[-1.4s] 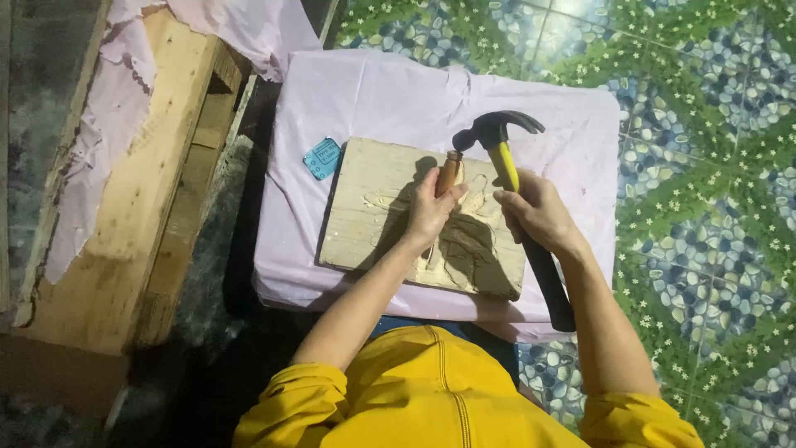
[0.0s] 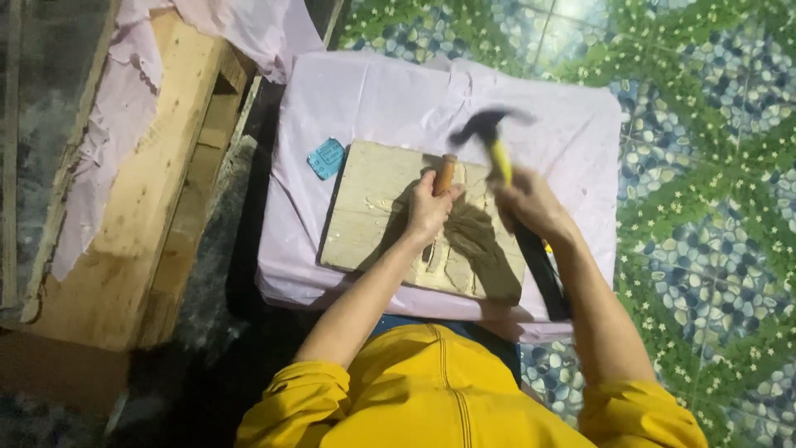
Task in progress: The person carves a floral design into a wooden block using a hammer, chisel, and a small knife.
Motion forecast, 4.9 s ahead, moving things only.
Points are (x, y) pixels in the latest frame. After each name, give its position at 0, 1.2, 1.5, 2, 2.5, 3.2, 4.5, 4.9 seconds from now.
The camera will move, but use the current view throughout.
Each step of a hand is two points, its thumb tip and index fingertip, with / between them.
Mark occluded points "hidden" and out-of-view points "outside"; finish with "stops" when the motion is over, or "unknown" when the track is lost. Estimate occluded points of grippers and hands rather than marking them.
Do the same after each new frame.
claw hammer with yellow and black handle: (509, 187) (550, 244) (549, 246) (556, 248) (538, 229) (464, 181) (443, 199) (410, 212)
wooden-handled chisel: (440, 197) (464, 210) (469, 218) (468, 206) (447, 202) (393, 205) (380, 228) (372, 240)
left hand: (461, 186)/(437, 175) (488, 204)/(485, 203) (512, 222)/(505, 208) (505, 208)/(499, 191) (480, 197)/(464, 177) (403, 192)/(402, 194) (387, 210)/(379, 211) (376, 224)/(367, 224)
right hand: (491, 185)/(491, 190) (536, 242)/(531, 233) (538, 243)/(533, 237) (547, 241)/(542, 234) (526, 227)/(520, 219) (446, 188)/(447, 186) (433, 207)/(430, 200) (408, 215)/(407, 215)

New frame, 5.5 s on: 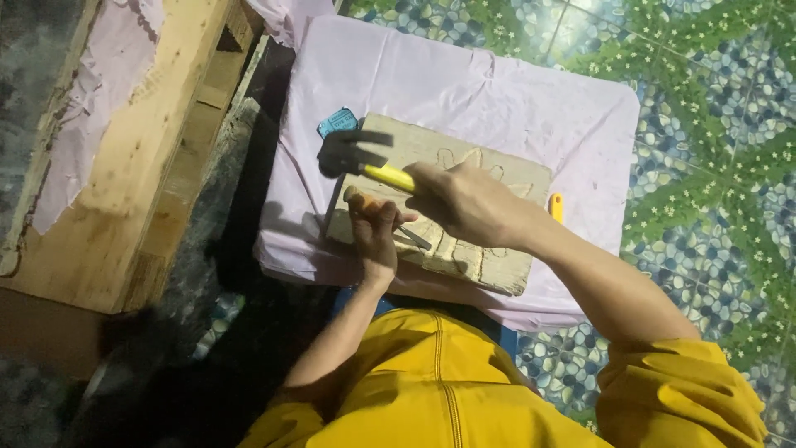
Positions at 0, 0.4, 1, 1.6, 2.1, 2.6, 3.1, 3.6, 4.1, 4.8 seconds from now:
claw hammer with yellow and black handle: (425, 188) (424, 191) (417, 195) (420, 195) (429, 194) (462, 204) (434, 207) (429, 214) (473, 209) (457, 225)
wooden-handled chisel: (387, 218) (389, 218) (391, 220) (389, 219) (388, 213) (392, 214) (389, 220) (384, 222) (389, 213) (405, 224)
left hand: (388, 198)/(376, 204) (391, 198)/(374, 203) (383, 198)/(385, 205) (382, 197)/(382, 205) (384, 204)/(372, 205) (397, 205)/(384, 191) (389, 204)/(378, 208) (382, 209)/(372, 213) (397, 203)/(385, 198) (428, 213)/(409, 222)
right hand: (415, 196)/(414, 195) (413, 197)/(414, 196) (404, 200)/(404, 201) (409, 201)/(408, 201) (416, 203)/(417, 202) (449, 214)/(446, 199) (420, 215)/(414, 207) (417, 223)/(415, 220) (455, 217)/(450, 195) (432, 236)/(420, 209)

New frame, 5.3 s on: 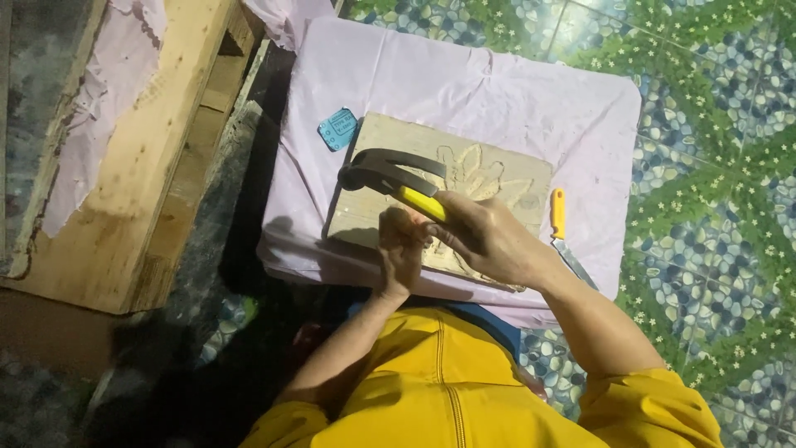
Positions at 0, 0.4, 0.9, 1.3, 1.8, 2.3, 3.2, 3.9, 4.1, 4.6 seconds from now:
claw hammer with yellow and black handle: (454, 219) (449, 228) (447, 225) (452, 220) (449, 225) (450, 227) (567, 258) (578, 265) (580, 266) (597, 282)
wooden-handled chisel: (405, 228) (398, 227) (394, 226) (388, 223) (397, 228) (388, 225) (464, 191) (483, 206) (488, 208) (506, 221)
left hand: (435, 221)/(416, 236) (417, 220)/(396, 208) (409, 220)/(387, 211) (386, 207)/(380, 208) (415, 219)/(400, 213) (391, 214)/(377, 202) (492, 188)/(488, 165) (503, 201)/(503, 189) (503, 205)/(505, 196) (527, 231)/(530, 219)
right hand: (431, 231)/(424, 211) (434, 241)/(422, 220) (436, 234)/(424, 217) (439, 229)/(426, 210) (435, 236)/(423, 213) (436, 242)/(425, 217) (556, 257)/(548, 244) (569, 264)/(561, 249) (570, 264)/(563, 250) (580, 284)/(581, 266)

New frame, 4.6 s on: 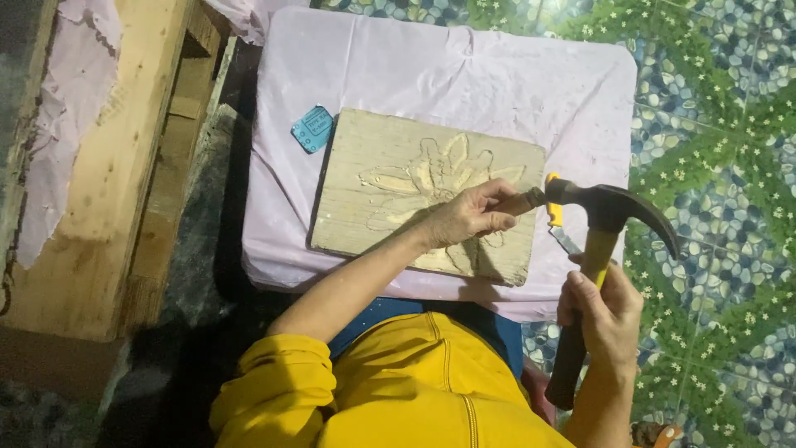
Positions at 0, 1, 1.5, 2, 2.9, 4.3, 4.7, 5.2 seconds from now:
claw hammer with yellow and black handle: (592, 274) (583, 265) (581, 251) (593, 243) (581, 238) (552, 236) stops
wooden-handled chisel: (490, 214) (476, 191) (475, 199) (474, 200) (467, 183) (437, 175) (434, 174) (427, 169)
left hand: (513, 224)/(517, 211) (503, 187)/(497, 173) (501, 194)/(497, 182) (499, 204)/(498, 189) (505, 178)/(491, 164) (461, 156)/(443, 151) (461, 157)/(441, 149) (451, 152)/(433, 146)
right hand: (574, 278)/(576, 256) (570, 264)/(564, 253) (568, 254)/(562, 240) (574, 248)/(573, 231) (570, 236)/(563, 226) (538, 236)/(531, 225) stops

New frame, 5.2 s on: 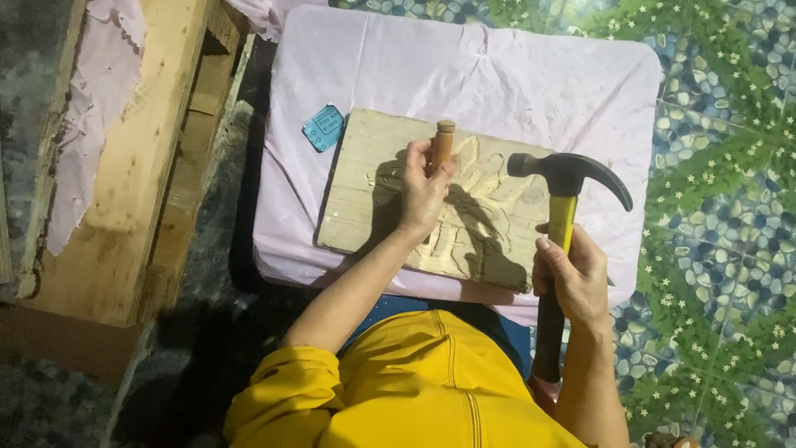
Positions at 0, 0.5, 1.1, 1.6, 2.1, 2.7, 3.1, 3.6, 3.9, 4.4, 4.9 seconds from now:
claw hammer with yellow and black handle: (560, 241) (555, 231) (496, 158) (505, 168) (495, 171) (521, 190) (534, 187) (530, 186) (526, 187) (523, 188) (546, 192)
wooden-handled chisel: (437, 171) (441, 177) (431, 180) (427, 176) (432, 181) (435, 175) (448, 181) (450, 177) (452, 184) (451, 188) (456, 184)
left hand: (461, 154)/(443, 147) (465, 158)/(444, 149) (454, 161)/(433, 153) (451, 155)/(434, 151) (454, 167)/(438, 161) (460, 155)/(445, 147) (467, 168)/(454, 159) (472, 165)/(460, 153) (475, 169)/(464, 158) (477, 177)/(463, 169) (485, 172)/(471, 163)
right hand: (546, 240)/(540, 229) (540, 228)/(533, 219) (475, 160)/(479, 158) (488, 172)/(488, 167) (477, 176)/(478, 173) (502, 190)/(503, 196) (515, 187)/(515, 187) (511, 186)/(510, 184) (507, 184)/(505, 185) (506, 182)/(505, 185) (530, 186)/(527, 182)

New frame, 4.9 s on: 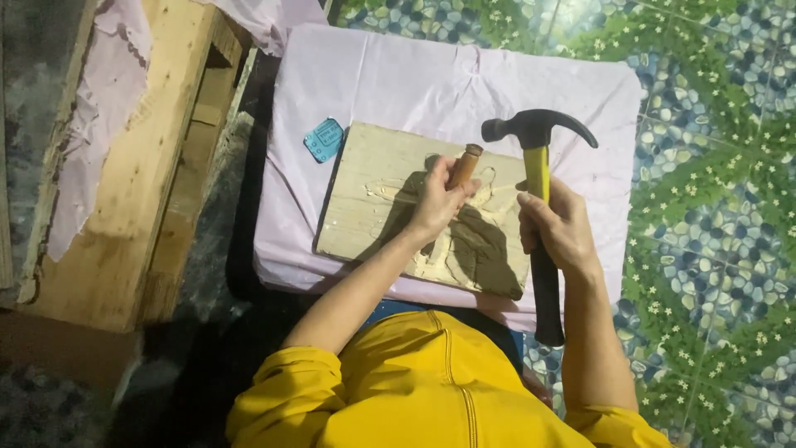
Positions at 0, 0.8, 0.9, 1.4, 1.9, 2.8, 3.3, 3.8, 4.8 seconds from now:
claw hammer with yellow and black handle: (539, 199) (539, 203) (538, 205) (533, 205) (529, 208) (536, 217) (552, 217) (553, 208) (555, 207)
left hand: (481, 180)/(467, 172) (481, 177)/(466, 170) (484, 177)/(468, 170) (479, 195)/(463, 178) (472, 194)/(453, 169) (499, 184)/(485, 172) (497, 174)/(483, 165) (500, 178)/(484, 169) (504, 178)/(490, 170)
right hand: (523, 193)/(520, 189) (524, 197)/(521, 194) (523, 197)/(520, 194) (517, 196)/(515, 194) (516, 202)/(515, 201) (519, 212)/(516, 208) (538, 210)/(533, 205) (538, 202)/(534, 196) (542, 198)/(537, 194)

